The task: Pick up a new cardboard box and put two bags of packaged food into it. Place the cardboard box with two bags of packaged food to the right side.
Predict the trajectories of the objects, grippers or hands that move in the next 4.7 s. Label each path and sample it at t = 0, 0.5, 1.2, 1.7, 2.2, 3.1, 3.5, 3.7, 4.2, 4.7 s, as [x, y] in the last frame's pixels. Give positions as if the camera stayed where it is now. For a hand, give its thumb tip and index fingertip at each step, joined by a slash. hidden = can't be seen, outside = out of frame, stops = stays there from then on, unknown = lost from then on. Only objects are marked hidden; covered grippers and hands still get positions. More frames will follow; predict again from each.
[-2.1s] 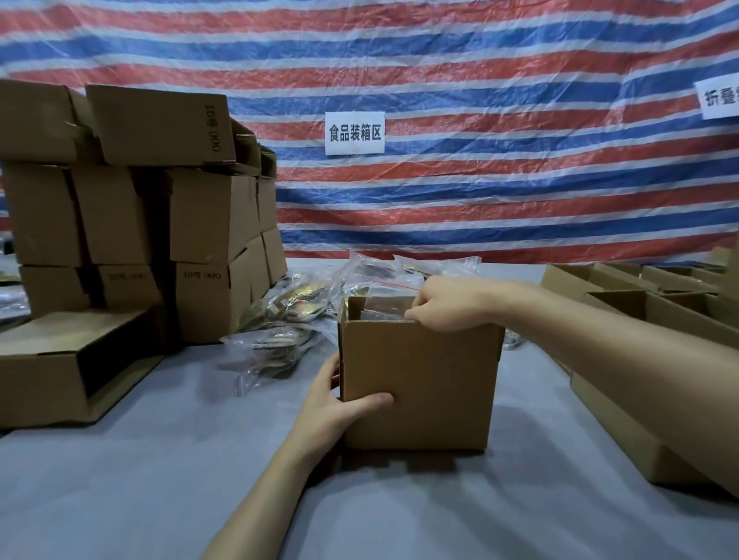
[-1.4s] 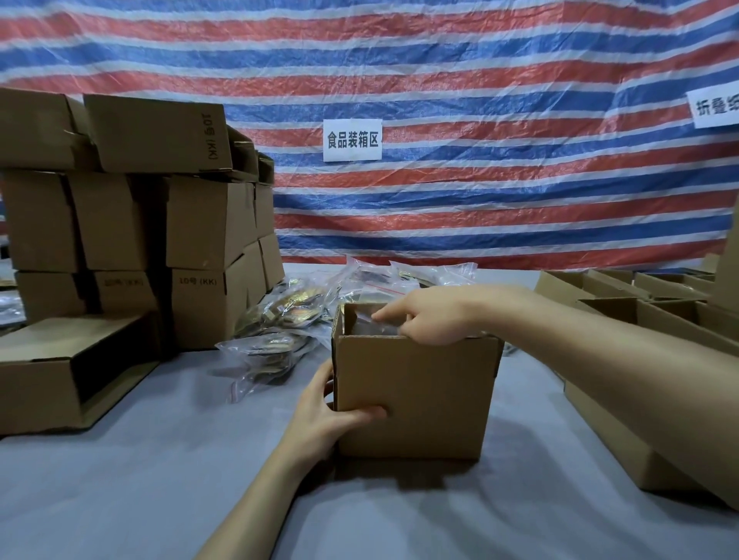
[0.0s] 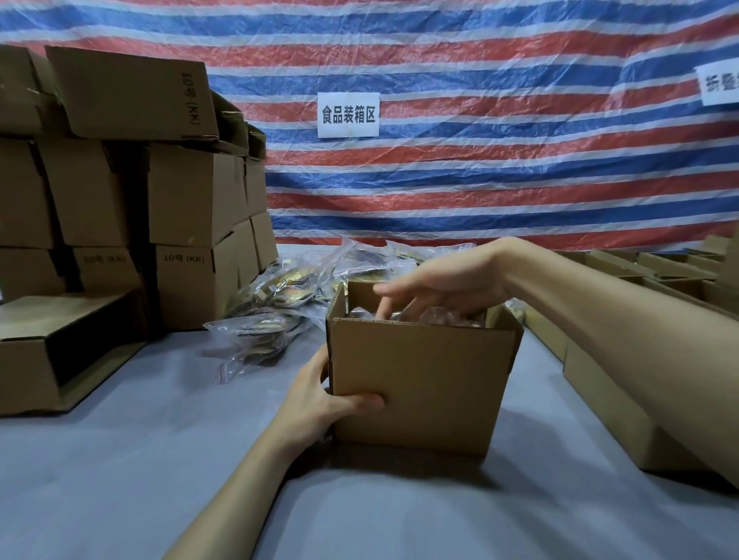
open brown cardboard box: [418, 373] [411, 374] [402, 376] [400, 378] [398, 380] [630, 195] [661, 238] [666, 252] [669, 261] [680, 243]
clear zip bag of food packets: [416, 318] [409, 314] [410, 317] [437, 303] [437, 303] [437, 303] [437, 303] [437, 303] hidden hidden
right hand: [372, 294]/[380, 334] [388, 282]/[410, 331] [368, 294]/[385, 340] [425, 325]/[436, 275] [466, 355]/[481, 321] outside outside outside outside outside

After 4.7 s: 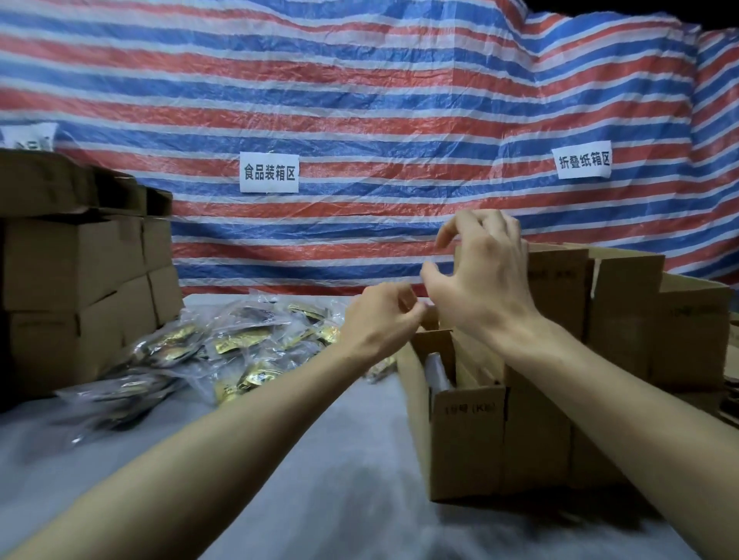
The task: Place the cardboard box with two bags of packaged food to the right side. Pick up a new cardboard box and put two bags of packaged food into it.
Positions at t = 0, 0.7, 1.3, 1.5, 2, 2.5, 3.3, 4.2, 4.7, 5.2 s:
open brown cardboard box: outside outside outside outside outside outside [199, 416] [209, 413] stops
clear zip bag of gold food packets: hidden [322, 375] [322, 375] [322, 375] [322, 375] [322, 375] [322, 375] [322, 375] [322, 375] [336, 385]
left hand: [434, 298]/[429, 312] [87, 430]/[85, 429] outside outside [12, 408]/[10, 401] [56, 409]/[5, 413] [162, 375]/[141, 343] [182, 422]/[180, 388] [177, 423]/[180, 391] [175, 420]/[177, 390]
right hand: [431, 260]/[445, 241] [146, 414]/[152, 416] [152, 445]/[156, 444] [151, 445]/[157, 444] [169, 429]/[173, 431] [213, 379]/[207, 390] [309, 371]/[281, 383] [307, 407]/[305, 419] [320, 384]/[319, 381] [315, 412]/[306, 400]

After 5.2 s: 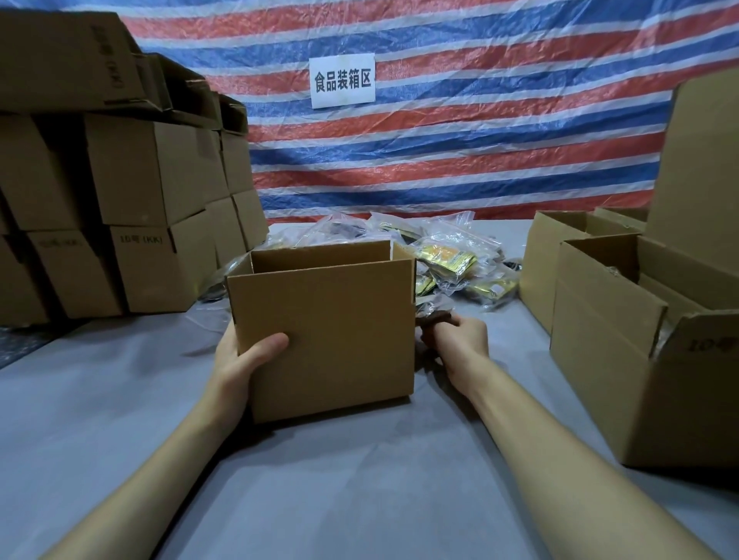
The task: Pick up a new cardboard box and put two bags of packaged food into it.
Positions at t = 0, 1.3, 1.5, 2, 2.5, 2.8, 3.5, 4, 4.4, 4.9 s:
open brown cardboard box: [327, 333] [334, 336] [336, 338] [346, 344] [355, 353] [358, 352] [354, 356] [359, 357] [362, 353] [358, 350]
clear zip bag of gold food packets: [432, 314] [455, 360] [462, 362] [476, 274] [488, 181] [470, 138] [420, 177] [404, 241] [398, 283] [397, 277]
left hand: [281, 337]/[279, 304] [288, 346]/[287, 311] [297, 346]/[289, 307] [306, 357]/[298, 306] [312, 364]/[315, 315] [315, 362]/[317, 314] [316, 366]/[321, 315] [315, 375]/[322, 320] [317, 375]/[321, 316] [317, 373]/[320, 311]
right hand: [431, 339]/[420, 325] [442, 318]/[446, 300] [429, 299]/[436, 307] [457, 202]/[454, 188] [468, 42]/[453, 33] outside outside [347, 87]/[331, 93] [354, 226]/[356, 239] [339, 230]/[334, 254]

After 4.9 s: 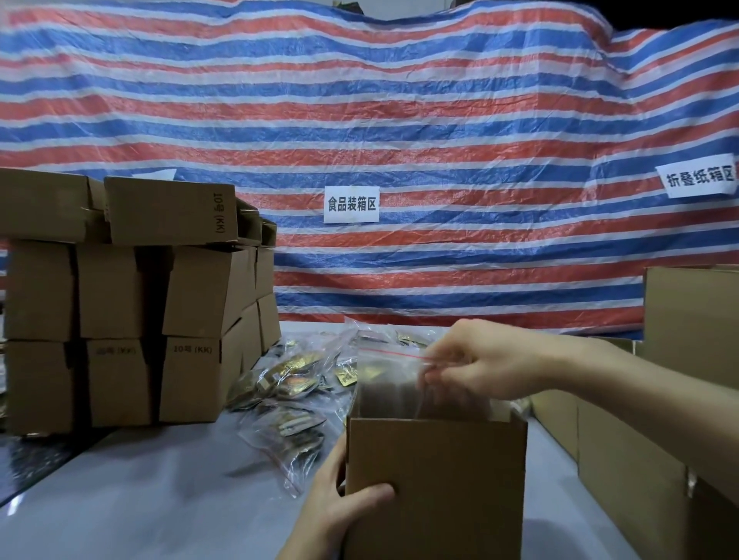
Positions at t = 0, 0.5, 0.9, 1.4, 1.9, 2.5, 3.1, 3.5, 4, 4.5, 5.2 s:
open brown cardboard box: [436, 483] [438, 494] [441, 497] [439, 492] [439, 492] [437, 486] [437, 484] [434, 482] [437, 480] [439, 482] [444, 485]
clear zip bag of gold food packets: [418, 390] [415, 397] [423, 404] [406, 412] [382, 412] hidden hidden hidden hidden hidden hidden
left hand: [402, 507]/[380, 436] [394, 499]/[381, 443] [392, 505]/[376, 441] [393, 500]/[382, 442] [392, 499]/[378, 452] [390, 496]/[378, 448] [372, 461]/[361, 432] [283, 454]/[248, 461] [285, 467]/[283, 468] [285, 452]/[287, 455] [290, 449]/[293, 454]
right hand: [426, 375]/[423, 395] [431, 378]/[424, 396] [432, 384]/[426, 406] [448, 415]/[430, 422] [415, 410]/[404, 424] [391, 406]/[411, 454] [405, 362]/[427, 405] [398, 370]/[427, 408] [500, 449]/[491, 389] [481, 490]/[474, 417] [485, 487]/[472, 418]

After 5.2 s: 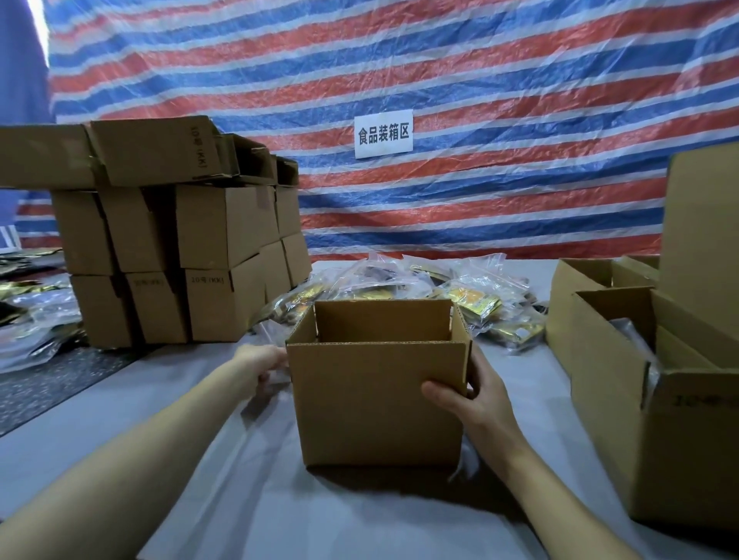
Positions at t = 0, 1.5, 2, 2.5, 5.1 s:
open brown cardboard box: [380, 388] [379, 400] stops
clear zip bag of gold food packets: [273, 352] [378, 253] [393, 283] [406, 311] [420, 342]
left hand: [282, 361]/[281, 365] [381, 123]/[396, 128] unknown
right hand: [421, 391]/[436, 334] [427, 401]/[429, 345] [424, 399]/[427, 346] [423, 395]/[425, 351] [418, 410]/[434, 345]

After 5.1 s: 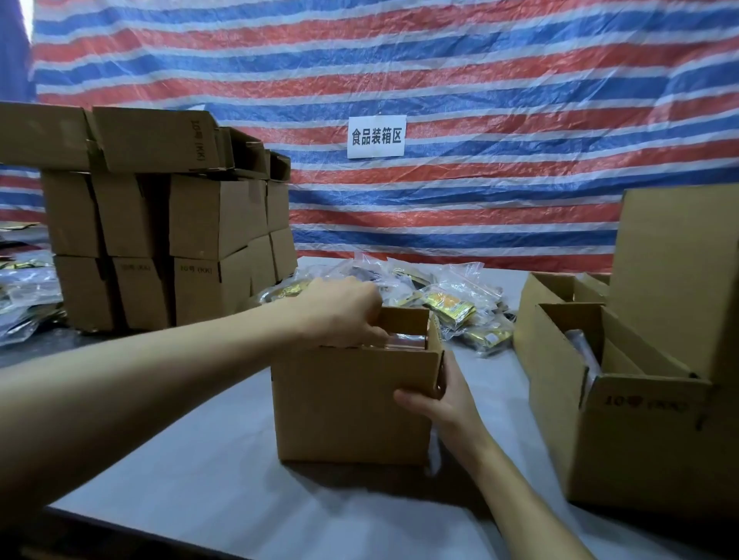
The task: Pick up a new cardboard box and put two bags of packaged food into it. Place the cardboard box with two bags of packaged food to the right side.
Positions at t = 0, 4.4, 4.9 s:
clear zip bag of gold food packets: [398, 341] [632, 167] hidden
right hand: [393, 401]/[411, 344] [661, 396]/[627, 387] [660, 399]/[632, 387]

